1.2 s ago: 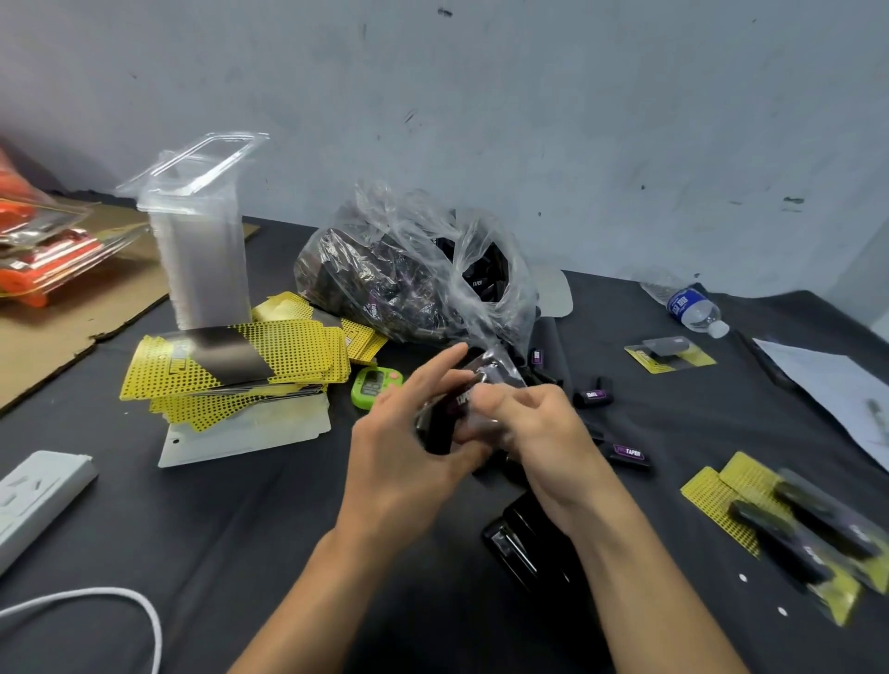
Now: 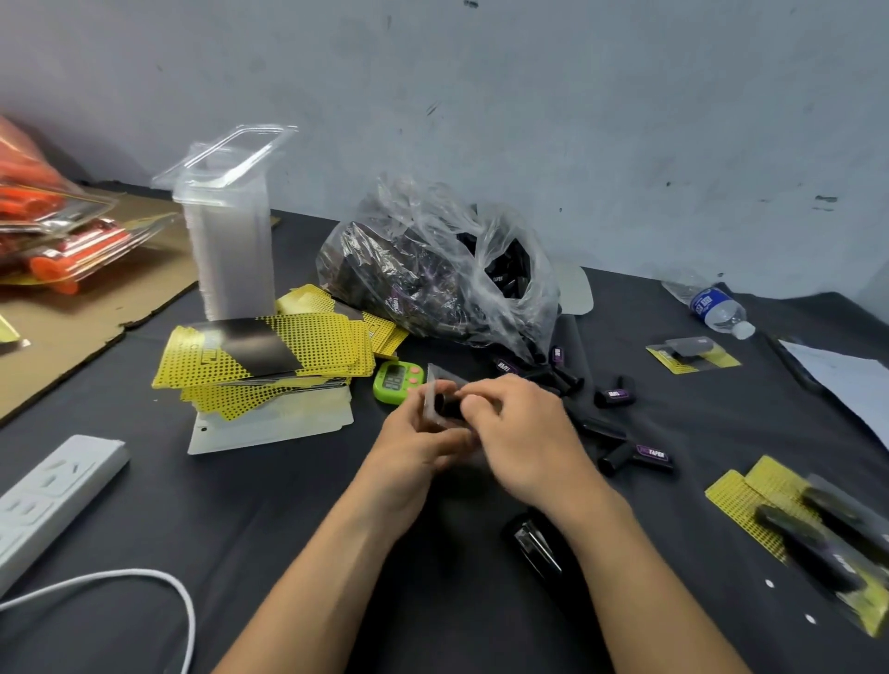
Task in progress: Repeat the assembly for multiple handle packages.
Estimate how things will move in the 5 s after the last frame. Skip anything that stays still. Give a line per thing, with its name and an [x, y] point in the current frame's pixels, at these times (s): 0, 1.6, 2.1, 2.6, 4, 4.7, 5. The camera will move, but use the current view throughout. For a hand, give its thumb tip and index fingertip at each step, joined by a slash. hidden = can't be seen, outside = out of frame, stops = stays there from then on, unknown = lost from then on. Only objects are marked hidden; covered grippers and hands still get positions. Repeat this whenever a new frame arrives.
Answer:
clear plastic blister shell: [442, 389] hidden [468, 409] [471, 420] [460, 416] [457, 414] [454, 410]
yellow and black backing card: [261, 347] [236, 338] [476, 329] [607, 460] [588, 477] [617, 462] [599, 468]
right hand: [465, 396]/[452, 400] [294, 335]/[274, 332] [518, 326]/[492, 312] [622, 431]/[597, 424] [588, 476]/[583, 448] [616, 460]/[637, 452] [598, 459]/[612, 457]

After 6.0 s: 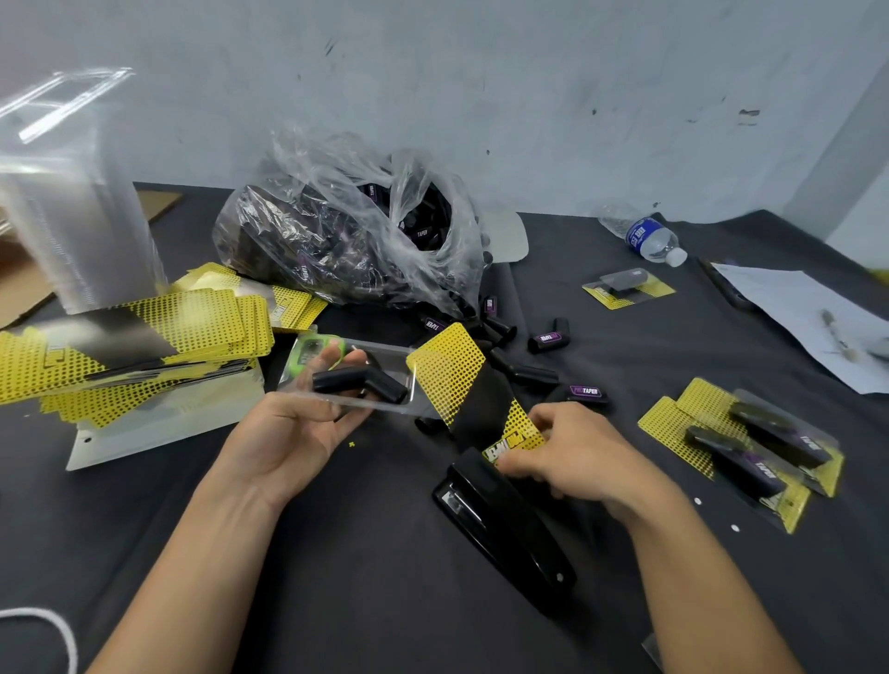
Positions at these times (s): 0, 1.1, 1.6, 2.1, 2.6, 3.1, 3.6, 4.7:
clear plastic blister shell: [361, 377] [372, 377] [372, 376] [366, 373] [372, 378] [367, 379] [367, 385] [414, 393]
black angled handle with purple label: [361, 378] [362, 378] [362, 378] [359, 376] [364, 380] [364, 380] [354, 378] [419, 382]
yellow and black backing card: [475, 397] [505, 353] [548, 357] [509, 402] [517, 388] [501, 390] [499, 338] [457, 349]
left hand: [340, 419]/[344, 351] [343, 418]/[348, 349] [341, 419]/[347, 349] [340, 417]/[340, 350] [341, 421]/[342, 350] [342, 418]/[346, 352] [333, 387]/[358, 346] [402, 411]/[411, 413]
right hand: [496, 463]/[522, 458] [548, 388]/[542, 354] [614, 365]/[601, 386] [569, 395]/[573, 411] [576, 388]/[575, 404] [561, 386]/[546, 390] [512, 402]/[491, 378] [475, 409]/[482, 395]

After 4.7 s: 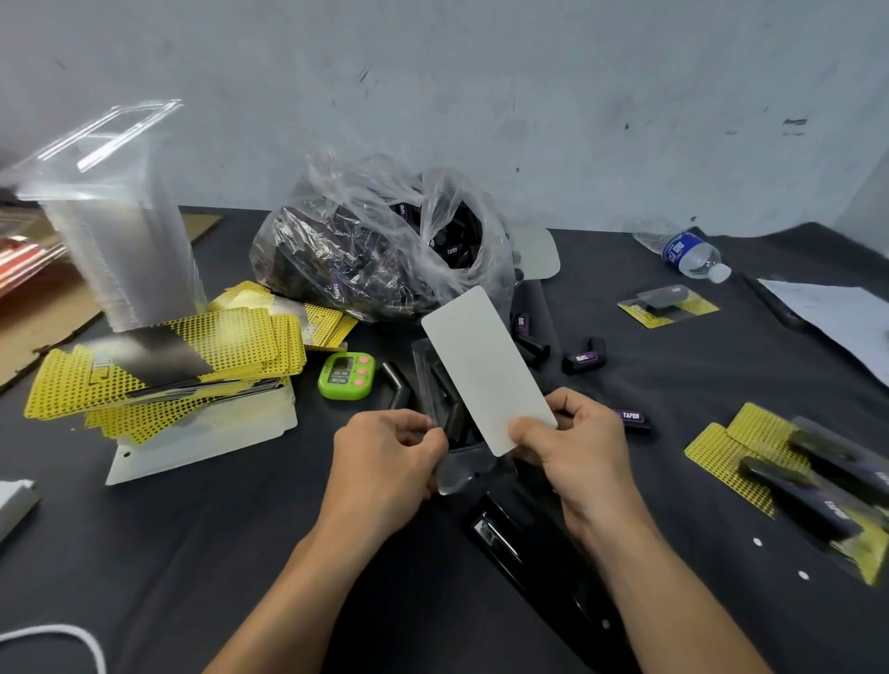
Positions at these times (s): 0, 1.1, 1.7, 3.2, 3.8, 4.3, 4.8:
clear plastic blister shell: [444, 414] [406, 366] [408, 367] [416, 362] [415, 363] [433, 359] [434, 363]
black angled handle with purple label: [450, 403] [405, 371] [406, 371] [412, 372] [412, 371] [431, 369] [433, 371]
yellow and black backing card: [489, 370] [496, 428] [496, 444] [505, 450] [505, 457] [515, 466] [508, 458]
left hand: [433, 433]/[441, 435] [415, 413]/[403, 397] [413, 409]/[402, 393] [423, 411]/[407, 390] [418, 421]/[402, 392] [437, 420]/[420, 391] [443, 423]/[425, 396]
right hand: [508, 432]/[516, 418] [551, 478]/[539, 460] [526, 451]/[526, 474] [541, 455]/[566, 473] [649, 406]/[634, 445] [513, 428]/[499, 430] [512, 423]/[506, 433]

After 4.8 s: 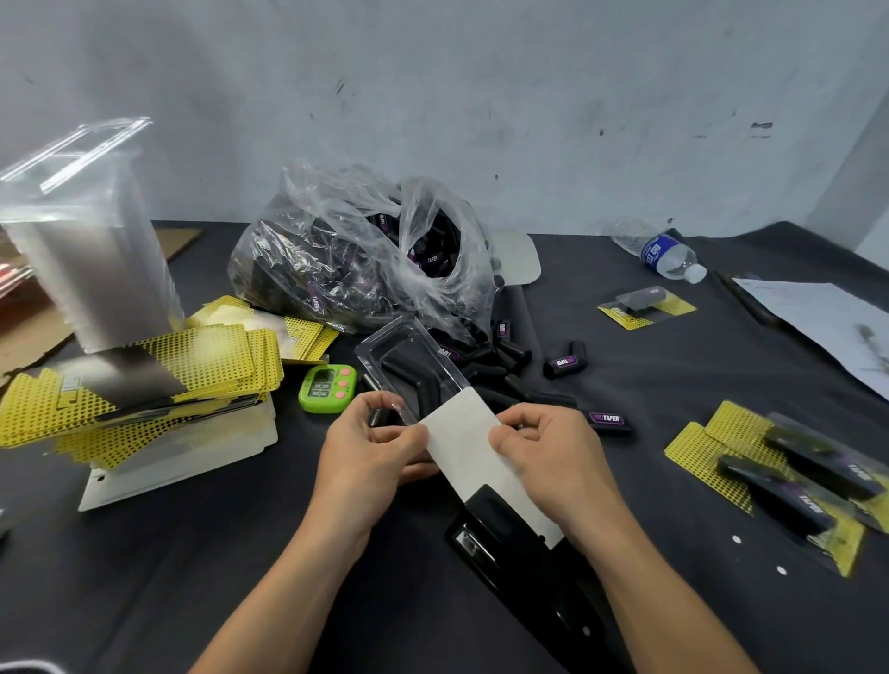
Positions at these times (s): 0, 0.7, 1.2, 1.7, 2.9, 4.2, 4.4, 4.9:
clear plastic blister shell: [414, 372] [420, 374] [423, 378] [409, 372] [399, 433] hidden hidden [493, 343]
yellow and black backing card: [490, 466] [482, 463] [483, 463] [462, 440] [488, 432] [465, 437] [464, 434] [494, 370]
left hand: [424, 433]/[406, 406] [432, 435]/[412, 422] [437, 435]/[419, 447] [433, 429]/[416, 442] [380, 414]/[381, 400] [393, 415]/[391, 405] [386, 416]/[384, 400] [385, 388]/[395, 402]
right hand: [494, 430]/[488, 441] [493, 420]/[514, 458] [484, 425]/[500, 456] [494, 458]/[482, 440] [543, 431]/[529, 417] [513, 433]/[520, 421] [511, 434]/[527, 432] [544, 389]/[542, 388]

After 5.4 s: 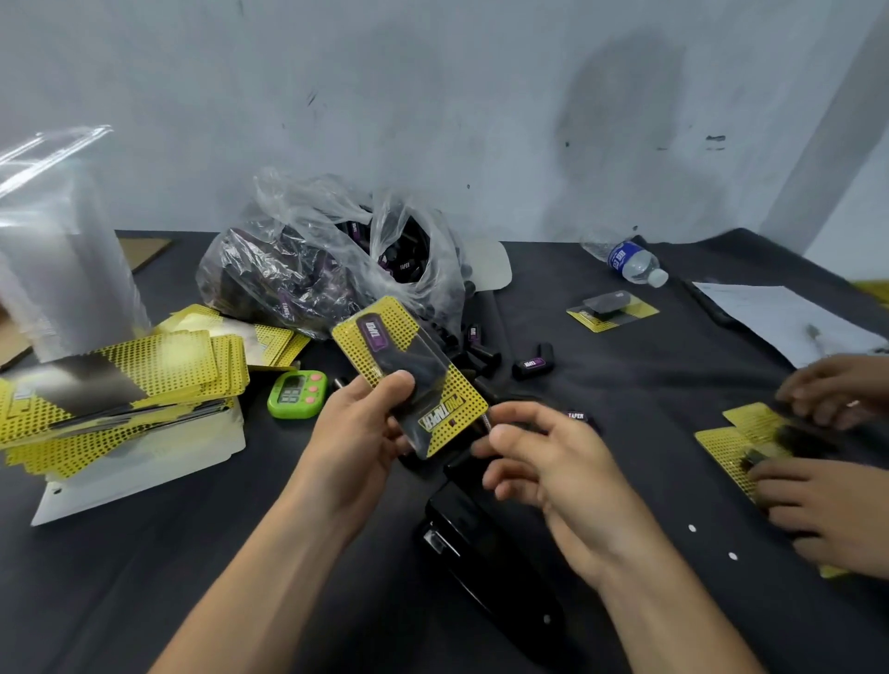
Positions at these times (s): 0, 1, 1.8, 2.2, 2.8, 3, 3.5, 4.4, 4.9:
clear plastic blister shell: [413, 382] [427, 366] [430, 366] [430, 373] [425, 372] [421, 372] [428, 374] stops
black angled handle with purple label: [394, 353] [408, 341] [414, 342] [414, 348] [408, 350] [404, 352] [412, 354] [412, 357] [409, 361]
yellow and black backing card: [410, 377] [427, 363] [429, 362] [429, 369] [424, 367] [420, 368] [427, 370] stops
left hand: [411, 377]/[422, 375] [425, 369]/[443, 364] [433, 373]/[444, 366] [429, 377]/[445, 372] [430, 382]/[443, 370] [429, 384]/[442, 369] [444, 389]/[456, 377] [437, 397]/[439, 375] [433, 395]/[438, 375]
right hand: [489, 437]/[485, 417] [468, 437]/[472, 429] [467, 424]/[479, 433] [463, 424]/[467, 433] [464, 431]/[469, 426] [464, 434]/[463, 421] [469, 433]/[471, 425] [467, 434]/[463, 428] [464, 432]/[463, 431]

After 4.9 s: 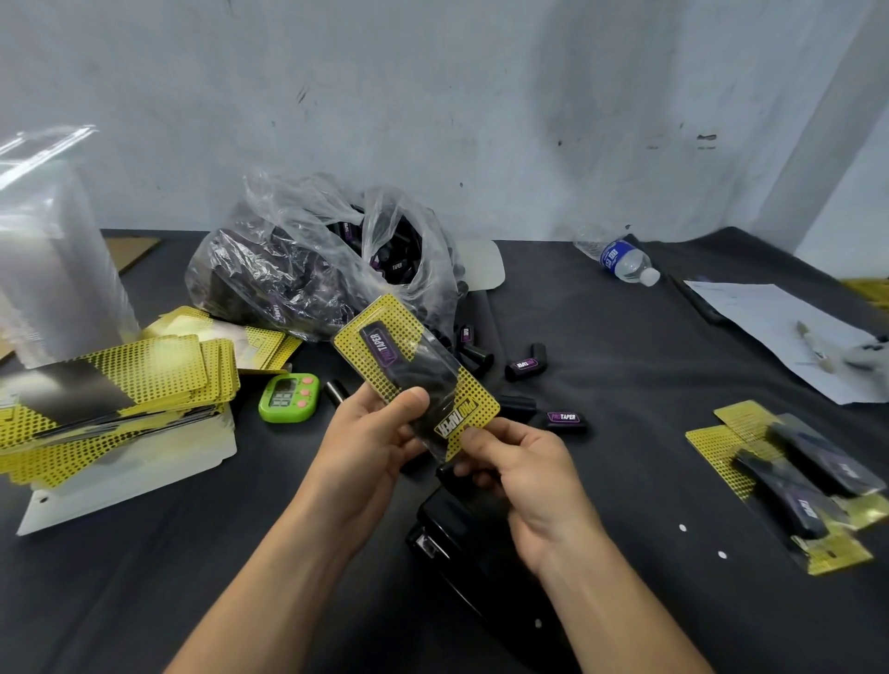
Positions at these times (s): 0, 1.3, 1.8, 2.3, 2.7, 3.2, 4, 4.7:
clear plastic blister shell: [418, 381] [390, 374] [394, 379] [386, 372] [381, 368] stops
black angled handle with purple label: [400, 363] [379, 363] [382, 368] [374, 364] [373, 363] [364, 364] [372, 360] [373, 358]
yellow and black backing card: [417, 377] [582, 499] [495, 514] [508, 465] [485, 455] [501, 455] [485, 450] [472, 451]
left hand: [425, 397]/[430, 376] [389, 384]/[399, 365] [394, 391]/[402, 366] [386, 386]/[396, 366] [390, 387]/[403, 363] [378, 383]/[382, 363] [390, 386]/[401, 357] [390, 390]/[395, 375]
right hand: [456, 434]/[455, 432] [554, 403]/[538, 371] [503, 529]/[515, 515] [535, 467]/[503, 454] [508, 457]/[480, 442] [523, 456]/[498, 439] [509, 453]/[482, 433] [493, 458]/[472, 434]

